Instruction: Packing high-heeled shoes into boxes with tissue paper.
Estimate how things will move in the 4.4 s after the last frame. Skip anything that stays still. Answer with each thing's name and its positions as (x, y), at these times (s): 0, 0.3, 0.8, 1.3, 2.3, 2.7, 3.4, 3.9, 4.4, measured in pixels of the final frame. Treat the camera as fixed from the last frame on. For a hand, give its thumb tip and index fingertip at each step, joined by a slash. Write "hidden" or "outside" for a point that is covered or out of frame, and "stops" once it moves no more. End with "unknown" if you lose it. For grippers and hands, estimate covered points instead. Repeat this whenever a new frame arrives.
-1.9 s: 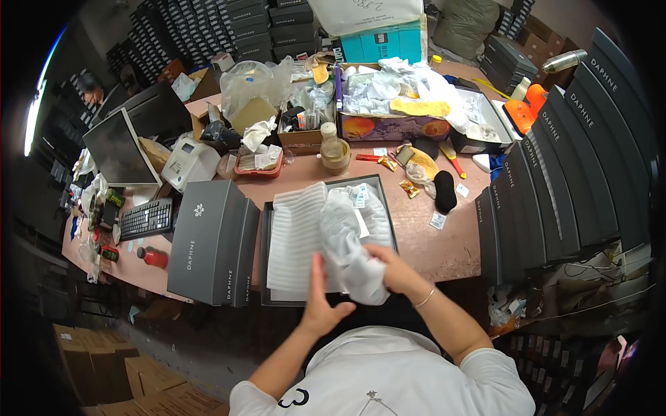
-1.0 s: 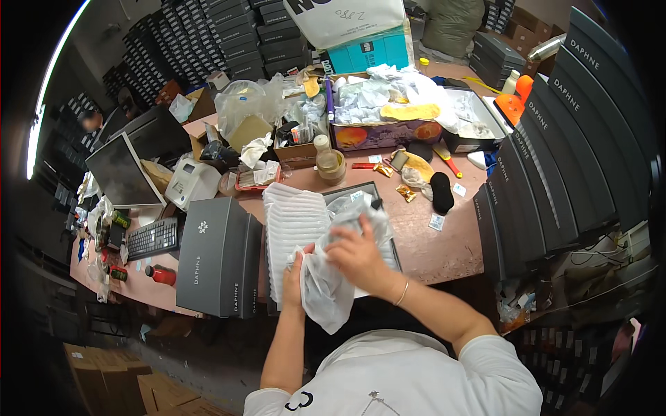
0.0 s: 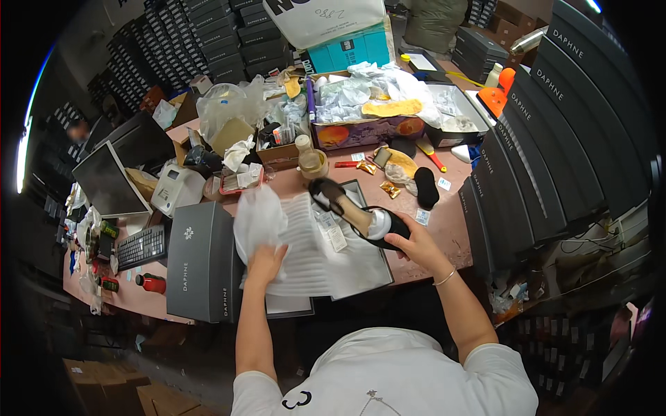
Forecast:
black high-heeled shoe: (357, 215) (342, 293) (331, 294) (328, 293) (308, 284) (314, 279) (311, 292) (313, 291) (318, 295)
white translucent shoe bag: (260, 224) (263, 249) stops
translucent curved shoe support: (380, 223) (354, 282) (319, 277) (317, 277) (328, 263) hidden hidden hidden hidden
left hand: (283, 250)/(270, 253) (324, 259)/(352, 267) (302, 276)/(334, 267) (301, 279)/(334, 272) (278, 272)/(307, 269) (289, 277)/(308, 265) (279, 246)/(288, 245) (287, 249)/(298, 248) (290, 265)/(303, 259)
right hand: (386, 241)/(388, 221) (371, 283)/(353, 254) (326, 285)/(316, 265) (323, 289)/(305, 256) (345, 269)/(344, 260) (287, 272)/(302, 279) (294, 301)/(297, 279) (299, 308)/(307, 280) (295, 296)/(301, 281)

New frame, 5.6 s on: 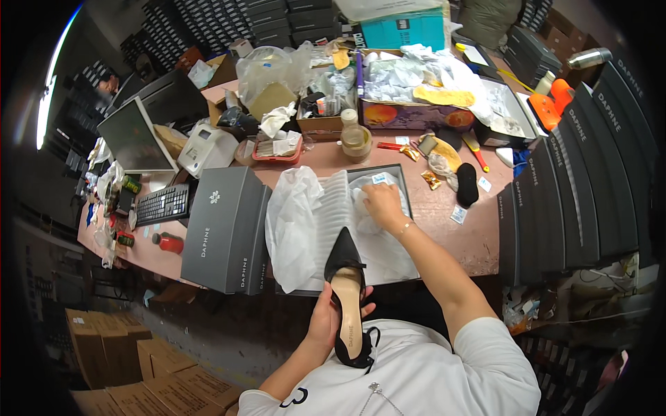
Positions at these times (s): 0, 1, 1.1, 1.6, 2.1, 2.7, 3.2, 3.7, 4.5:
black high-heeled shoe: (348, 296) (321, 269) (322, 270) (345, 272) (329, 274) (346, 280) (336, 276) (346, 282) (303, 236)
white ribbed foam sheet: (334, 208) (334, 208) (334, 208) (334, 208) (334, 208) (334, 208) (334, 208) (334, 208) (345, 235)
white toe-shaping insert: (361, 194) (312, 253) (315, 253) (335, 255) (322, 253) hidden hidden hidden hidden
translucent curved shoe support: hidden hidden hidden hidden hidden (344, 259) (348, 255) (348, 256) (309, 218)
left hand: (320, 278)/(351, 272) (320, 261)/(329, 258) (325, 260)/(341, 258) (329, 261)/(346, 255) (318, 256)/(346, 264) (331, 263)/(363, 267) (322, 257)/(352, 256) (334, 265)/(363, 269) (299, 229)/(281, 210)
right hand: (367, 203)/(364, 189) (347, 231)/(354, 216) (366, 208)/(369, 199) (346, 255)/(344, 245) (373, 238)/(368, 220) (352, 266)/(345, 253) (341, 276)/(344, 243) (352, 266)/(353, 242) (398, 238)/(403, 213)

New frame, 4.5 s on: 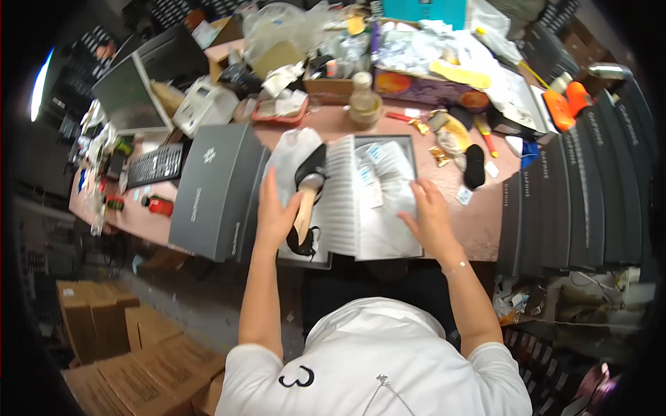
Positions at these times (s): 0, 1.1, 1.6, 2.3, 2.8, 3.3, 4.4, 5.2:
black high-heeled shoe: (307, 200) (326, 194) stops
black high-heeled shoe: hidden (382, 193) (358, 192) (317, 205) (323, 213) (362, 192) (379, 261) (342, 227)
white translucent shoe bag: hidden (382, 193) (363, 202) (333, 223) (337, 232) (374, 209) (384, 166) (384, 166)
white ribbed foam sheet: (349, 203) (431, 226) stops
left hand: (300, 193)/(281, 171) (382, 234)/(381, 220) (361, 195)/(370, 187) (324, 218)/(320, 195) (330, 212)/(339, 205) (301, 193)/(327, 172) (383, 219)/(400, 241) (311, 217)/(346, 216)
right hand: (403, 212)/(412, 186) (392, 165)/(387, 140) (407, 196)/(411, 178) (371, 239)/(377, 234) (401, 216)/(402, 216) (388, 233)/(381, 218) (408, 237)/(406, 211) (366, 203)/(375, 196)

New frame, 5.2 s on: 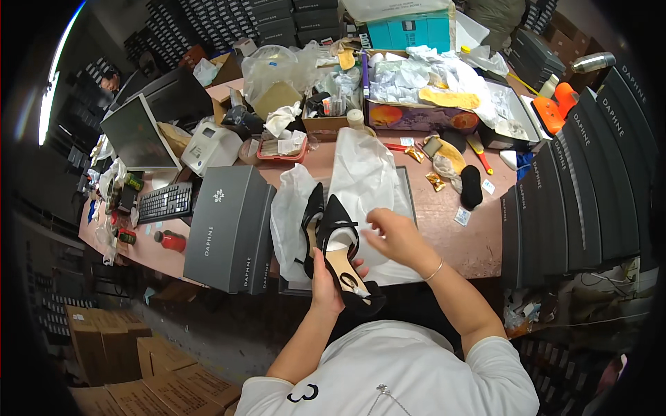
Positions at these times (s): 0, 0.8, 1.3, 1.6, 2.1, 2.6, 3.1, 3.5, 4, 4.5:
black high-heeled shoe: (344, 258) (352, 269) (344, 257) (342, 273) (352, 288) (355, 302) (350, 298) (361, 304) (370, 279) (354, 278)
white toe-shaping insert: (339, 240) (391, 220) (391, 220) (391, 220) (391, 220) (391, 220) (391, 220) (391, 220) (375, 275) (351, 259)
left hand: (314, 251)/(348, 248) (322, 258)/(351, 247) (306, 248)/(339, 238) (317, 274)/(342, 256) (312, 230)/(330, 230) (330, 248)/(342, 246) (337, 257)/(345, 250) (337, 255)/(353, 249) (343, 271)/(368, 261) (342, 266)/(360, 270)
right hand: (365, 234)/(373, 227) (350, 256)/(351, 252) (341, 262)/(333, 248) (320, 269)/(326, 254) (317, 281)/(329, 272) (333, 316)/(339, 289) (353, 352)/(343, 310) (380, 298)/(373, 280) (380, 286)/(385, 281) (393, 223)/(391, 212)

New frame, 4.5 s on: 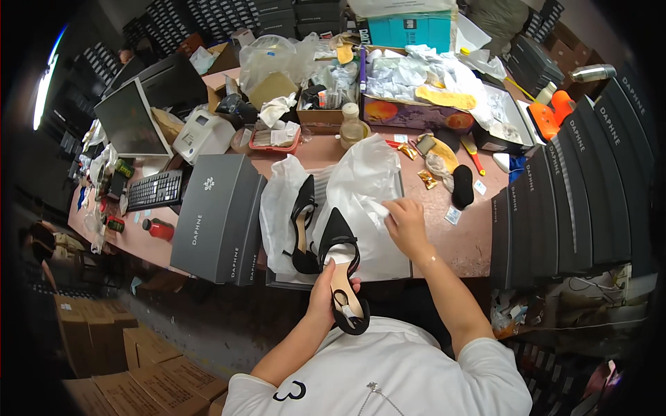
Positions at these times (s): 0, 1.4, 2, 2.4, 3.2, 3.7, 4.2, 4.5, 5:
black high-heeled shoe: (304, 224) (304, 224) (304, 224) (304, 224) (304, 208) (329, 271) (332, 275) (331, 274) (297, 253)
black high-heeled shoe: (342, 272) (356, 268) (366, 241) (359, 227) (378, 205) (370, 261) (373, 265) (371, 264) (329, 267)
white toe-shaping insert: (340, 253) (356, 249) (370, 225) (356, 205) hidden hidden hidden hidden hidden
left hand: (330, 260)/(348, 264) (342, 257)/(363, 266) (357, 266)/(363, 253) (286, 237)/(288, 225) (309, 236)/(306, 223) (333, 270)/(344, 261) (331, 259)/(348, 248) (329, 257)/(346, 248) (298, 234)/(325, 232)
right hand: (383, 218)/(381, 207) (354, 259)/(369, 229) (377, 230)/(395, 187) (374, 220)/(373, 179) (374, 240)/(397, 237) (371, 272)/(354, 271) (375, 247)/(351, 249) (371, 247)/(348, 247) (349, 276)/(328, 258)

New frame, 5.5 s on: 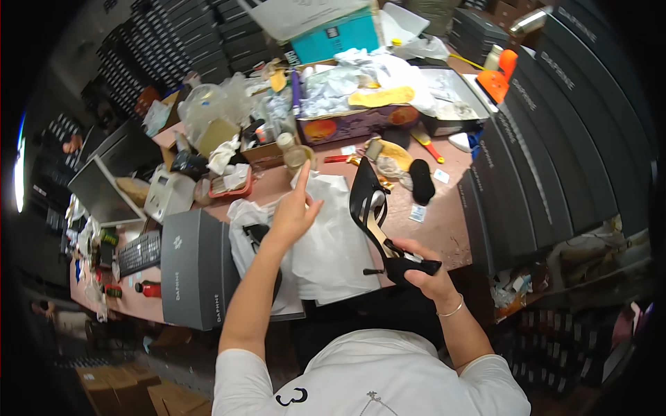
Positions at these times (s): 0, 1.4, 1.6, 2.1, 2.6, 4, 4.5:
black high-heeled shoe: (383, 231) (372, 230) (379, 227) (382, 235) (351, 296) (304, 318) (316, 258)
white translucent shoe bag: (325, 229) (248, 224) (273, 219) (280, 232) (267, 234) (247, 253) (241, 253)
left hand: (318, 198)/(308, 171) (191, 200)/(188, 187) (273, 192)/(275, 178) (311, 223)/(313, 209) (286, 222)/(283, 195) (237, 256)/(235, 243) (261, 250)/(265, 227)
right hand: (407, 273)/(395, 242) (389, 288)/(390, 283) (393, 287)/(394, 281) (402, 287)/(401, 272) (421, 305)/(411, 309) (362, 326)/(352, 324) (382, 246)/(344, 252)

